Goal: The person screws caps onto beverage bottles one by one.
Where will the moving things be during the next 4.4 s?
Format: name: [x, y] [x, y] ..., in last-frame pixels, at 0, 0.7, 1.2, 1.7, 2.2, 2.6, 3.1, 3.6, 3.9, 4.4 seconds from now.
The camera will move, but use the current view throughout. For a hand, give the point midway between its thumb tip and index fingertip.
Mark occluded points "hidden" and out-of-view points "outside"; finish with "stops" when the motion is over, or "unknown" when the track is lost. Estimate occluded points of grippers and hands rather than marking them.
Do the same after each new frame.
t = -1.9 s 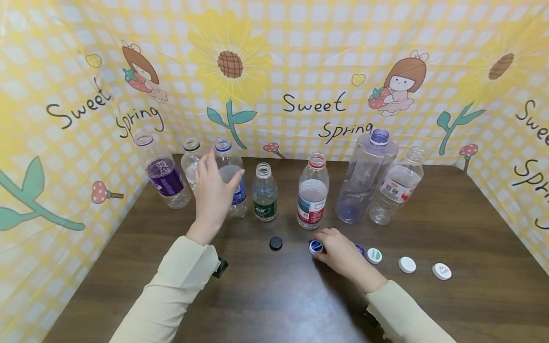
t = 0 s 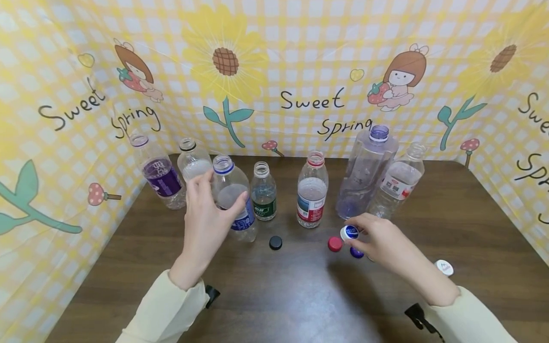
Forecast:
clear bottle with blue label: [234, 201] [297, 232] [317, 240] [320, 241] stops
blue and white bottle cap: [349, 233] [342, 203] [333, 193] [330, 203] [330, 203] [330, 203] [330, 205] stops
left hand: [221, 183] [291, 211] [313, 219] [318, 223] [317, 223] [319, 221] stops
right hand: [334, 232] [327, 207] [316, 194] [315, 201] [315, 204] stops

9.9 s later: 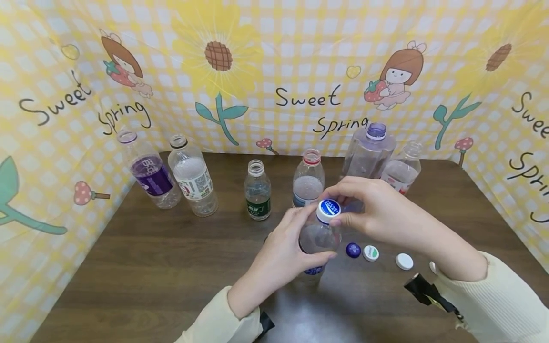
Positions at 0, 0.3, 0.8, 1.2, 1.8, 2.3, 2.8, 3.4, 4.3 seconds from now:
clear bottle with blue label: [318, 243] [318, 243] [315, 245] [289, 241] [225, 209] [221, 194] [225, 190] [226, 186] [225, 182]
blue and white bottle cap: [329, 210] [328, 211] [327, 211] [295, 201] [212, 164] [209, 155] [213, 152] [216, 146] [216, 145]
left hand: [318, 227] [317, 227] [311, 230] [283, 223] [213, 188] [206, 175] [211, 172] stops
right hand: [315, 213] [315, 214] [318, 207] [337, 203] [359, 234] [360, 252] stops

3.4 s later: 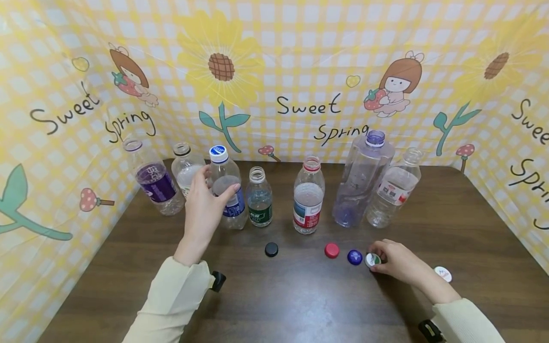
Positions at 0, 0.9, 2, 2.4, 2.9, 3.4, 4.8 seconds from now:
small bottle with green label: [259, 198] [259, 198] [259, 198] [262, 198] [262, 198] [263, 199] [268, 206]
green and white bottle cap: [373, 259] [374, 261] [375, 263] [373, 263] [371, 262] [372, 260] [358, 241]
left hand: [215, 174] [213, 176] [252, 183] [252, 182] [252, 180] [254, 184] [259, 190]
right hand: [358, 261] [359, 260] [360, 262] [358, 263] [357, 263] [357, 260] [344, 243]

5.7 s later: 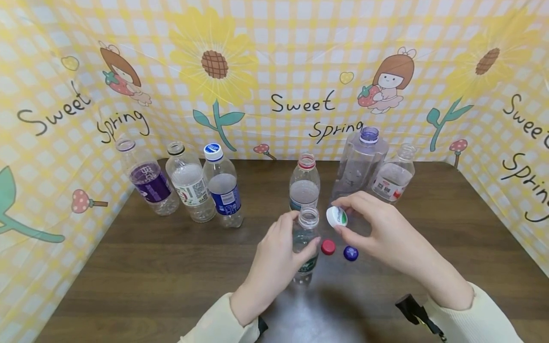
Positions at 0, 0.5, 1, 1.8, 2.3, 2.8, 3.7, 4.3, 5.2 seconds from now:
small bottle with green label: [305, 248] [315, 258] stops
green and white bottle cap: [336, 217] [335, 219] [333, 226] [324, 237] stops
left hand: [299, 226] [309, 241] [310, 246] [313, 246] [315, 250] stops
right hand: [325, 218] [322, 219] [320, 225] [311, 234] stops

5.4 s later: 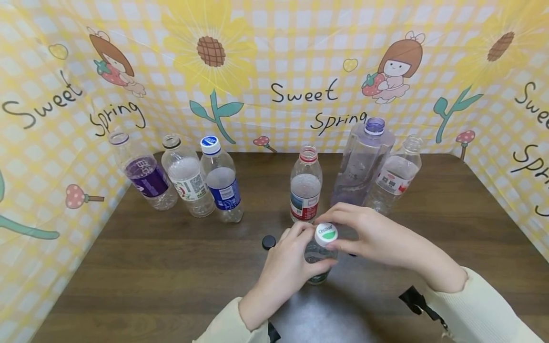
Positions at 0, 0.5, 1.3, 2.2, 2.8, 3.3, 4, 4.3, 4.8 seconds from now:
small bottle with green label: [319, 257] [320, 257] [319, 257] [320, 257] [320, 257] [318, 254] [283, 228] [269, 202] [267, 197]
green and white bottle cap: [326, 234] [327, 234] [326, 234] [327, 234] [327, 234] [324, 231] [280, 191] [263, 168] [264, 167]
left hand: [319, 246] [320, 245] [320, 246] [320, 246] [320, 246] [315, 242] [276, 205] [261, 184] [259, 179]
right hand: [310, 235] [314, 235] [313, 235] [315, 236] [316, 237] [314, 234] [320, 221] [323, 228] [319, 242]

